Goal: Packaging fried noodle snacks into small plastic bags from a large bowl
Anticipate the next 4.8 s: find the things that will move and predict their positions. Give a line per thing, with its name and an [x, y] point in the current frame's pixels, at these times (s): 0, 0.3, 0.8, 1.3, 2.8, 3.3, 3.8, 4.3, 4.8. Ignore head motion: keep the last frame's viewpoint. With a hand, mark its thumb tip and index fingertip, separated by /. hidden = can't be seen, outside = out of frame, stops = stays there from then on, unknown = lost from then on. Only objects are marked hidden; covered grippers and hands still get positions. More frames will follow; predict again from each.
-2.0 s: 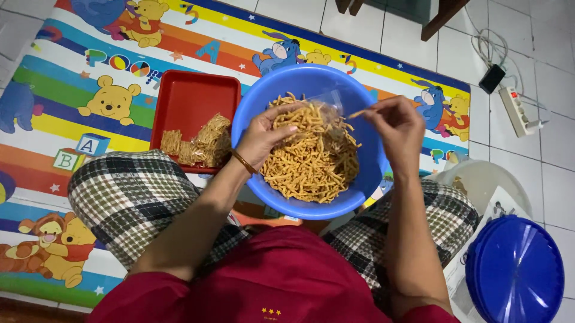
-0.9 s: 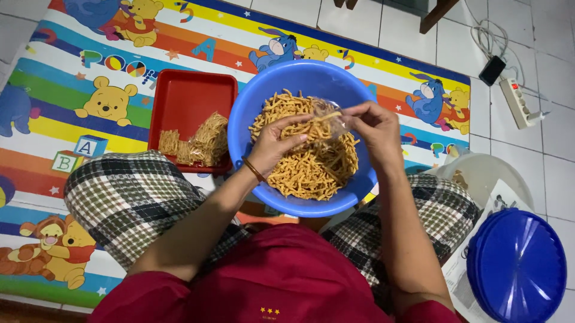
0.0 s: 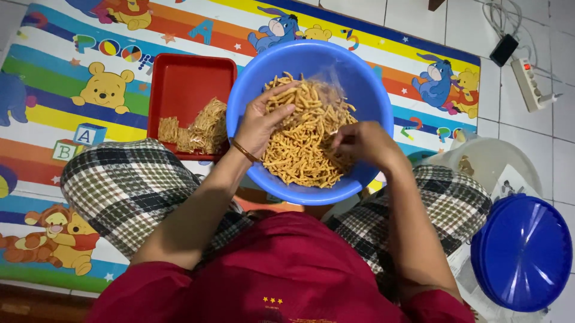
clear plastic bag of fried noodle snacks: [307, 98] [305, 102] [309, 107] [312, 109] [314, 118] [303, 119] [284, 90] [296, 93] [310, 110]
fried noodle stick: hidden hidden [350, 110] [372, 96] [323, 108] hidden hidden hidden hidden
fried noodle stick: hidden hidden hidden hidden hidden hidden hidden [291, 154] [337, 102]
left hand: [295, 108]/[291, 83] [294, 112]/[292, 90] [296, 118]/[294, 96] [300, 119]/[299, 98] [306, 127]/[304, 107] [302, 129]/[299, 106] [278, 95]/[274, 82] [289, 108]/[285, 82] [305, 129]/[303, 97]
right hand: [340, 151]/[337, 150] [326, 161]/[326, 151] [352, 114]/[348, 91] [355, 110]/[373, 61] [325, 116]/[339, 99] [321, 115]/[320, 99] [293, 162]/[292, 157] [303, 159]/[299, 153] [347, 104]/[349, 96]

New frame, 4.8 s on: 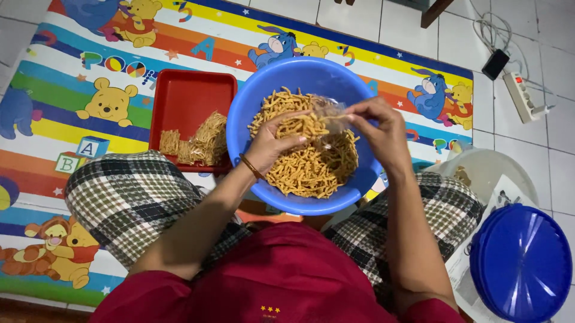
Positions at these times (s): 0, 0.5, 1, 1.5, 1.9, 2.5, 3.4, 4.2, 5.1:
clear plastic bag of fried noodle snacks: [310, 124] [312, 130] [313, 134] [307, 131] [290, 104] [280, 100] [295, 110] [302, 114] [308, 134]
left hand: [306, 142]/[304, 111] [312, 142]/[312, 106] [312, 144]/[316, 117] [310, 139]/[313, 112] [287, 114]/[284, 88] [277, 110]/[274, 84] [291, 121]/[293, 96] [298, 126]/[297, 99] [309, 147]/[313, 115]
right hand: [345, 118]/[347, 110] [337, 117]/[337, 113] [326, 132]/[329, 122] [330, 127]/[319, 127] [330, 132]/[327, 129] [295, 145]/[295, 143] [318, 172]/[319, 161] [300, 171]/[302, 167] [329, 135]/[333, 126]

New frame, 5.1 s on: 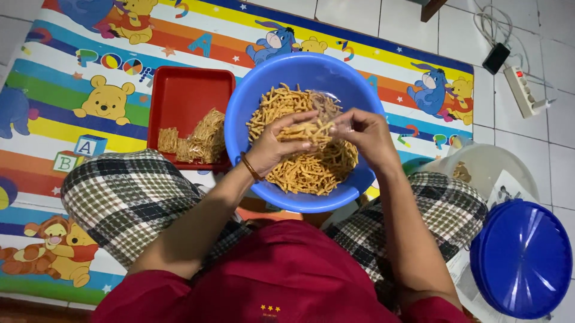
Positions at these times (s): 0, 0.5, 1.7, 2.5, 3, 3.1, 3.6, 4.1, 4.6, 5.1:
clear plastic bag of fried noodle snacks: [307, 131] [311, 137] [299, 112] [302, 118] [302, 120] [301, 121] [303, 125] [308, 134] stops
fried noodle stick: hidden hidden hidden hidden hidden hidden [360, 110] [328, 122] [333, 125] hidden
left hand: [308, 145]/[312, 112] [301, 128]/[314, 114] [287, 116]/[292, 97] [283, 110]/[294, 97] [277, 109]/[295, 100] [277, 108]/[296, 100] [273, 106]/[301, 104] [288, 117]/[311, 114] [308, 143]/[310, 116] [309, 139]/[311, 114]
right hand: [329, 132]/[333, 123] [324, 138]/[326, 131] [347, 157]/[351, 154] [342, 156]/[344, 137] [332, 143]/[332, 127] [329, 140]/[330, 124] [360, 123]/[358, 111] [337, 126]/[341, 118] [346, 127]/[347, 116] [343, 119]/[344, 115]

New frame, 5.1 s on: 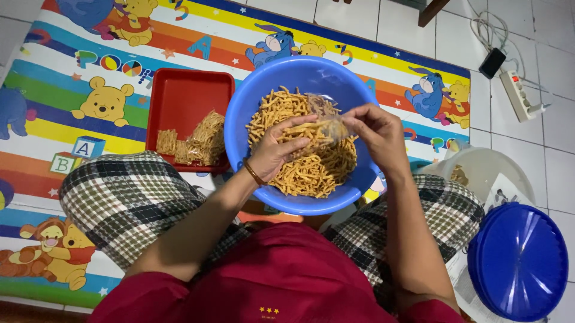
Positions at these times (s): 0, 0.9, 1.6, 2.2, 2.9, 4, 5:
clear plastic bag of fried noodle snacks: [311, 134] [313, 124] [303, 118] [308, 135] [309, 139] [311, 140] [308, 136]
fried noodle stick: hidden hidden hidden [330, 124] [327, 135] hidden hidden
left hand: [309, 141]/[311, 116] [304, 131]/[306, 110] [280, 110]/[292, 102] [283, 113]/[307, 115] [309, 141]/[314, 122] [312, 152]/[314, 125] [306, 135]/[311, 119]
right hand: [343, 121]/[344, 117] [353, 120]/[350, 111] [335, 142]/[335, 133] [342, 127]/[346, 118] [337, 135]/[338, 130] [332, 139]/[334, 131] [319, 131]/[324, 125]

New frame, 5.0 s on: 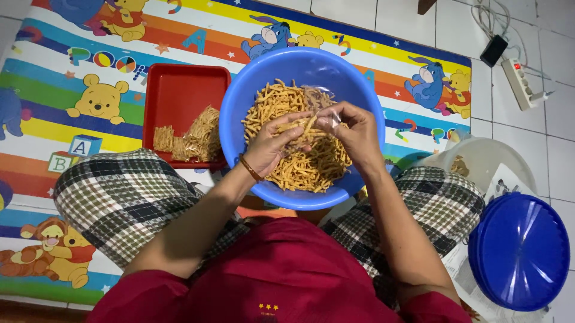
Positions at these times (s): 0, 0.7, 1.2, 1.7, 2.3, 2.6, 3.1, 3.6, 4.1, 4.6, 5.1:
clear plastic bag of fried noodle snacks: [304, 129] [303, 119] [304, 110] [306, 115] [311, 129] [310, 129] [311, 131] [309, 126] [314, 121] [317, 136] [314, 139]
fried noodle stick: hidden hidden hidden [353, 123] [329, 119] [337, 120] [330, 123] hidden hidden hidden hidden
left hand: [302, 128]/[307, 112] [302, 139]/[302, 101] [293, 125]/[296, 97] [301, 132]/[301, 101] [311, 146]/[312, 116] [311, 143]/[311, 111] [311, 143]/[313, 115] [313, 136]/[314, 108] [305, 111]/[322, 96] [316, 127]/[319, 112] [318, 147]/[321, 127]
right hand: [315, 124]/[320, 117] [336, 120]/[339, 114] [338, 154]/[332, 147] [363, 132]/[359, 126] [342, 126]/[342, 122] [348, 125]/[346, 123] [342, 123]/[340, 123] [326, 122]/[330, 114] [334, 131]/[335, 107] [332, 109]/[328, 113] [340, 111]/[330, 120]

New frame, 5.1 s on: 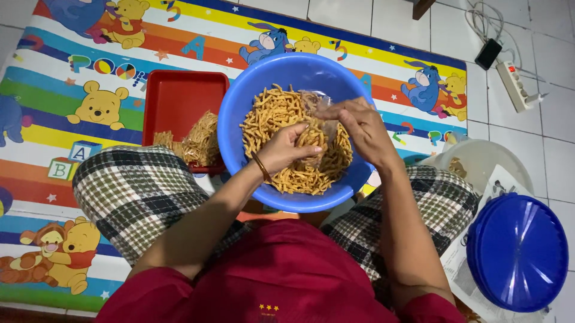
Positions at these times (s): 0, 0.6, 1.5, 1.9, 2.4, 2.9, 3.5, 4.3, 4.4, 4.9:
clear plastic bag of fried noodle snacks: [313, 140] [310, 144] [307, 145] [306, 147] [304, 153] [304, 156] [303, 153] [313, 159] [317, 162] [298, 148]
left hand: [316, 147]/[319, 128] [320, 160]/[320, 143] [317, 159]/[316, 145] [316, 157]/[319, 137] [318, 154]/[319, 136] [316, 148]/[320, 138] [308, 139]/[311, 136] [308, 147]/[318, 142] [312, 148]/[322, 142] [306, 132]/[312, 125]
right hand: [338, 112]/[328, 121] [326, 135]/[326, 129] [318, 138]/[315, 133] [318, 134]/[313, 129] [315, 151]/[311, 141] [319, 142]/[311, 142] [321, 126]/[318, 106] [322, 127]/[329, 134] [328, 133]/[335, 137] [452, 145]/[453, 142]

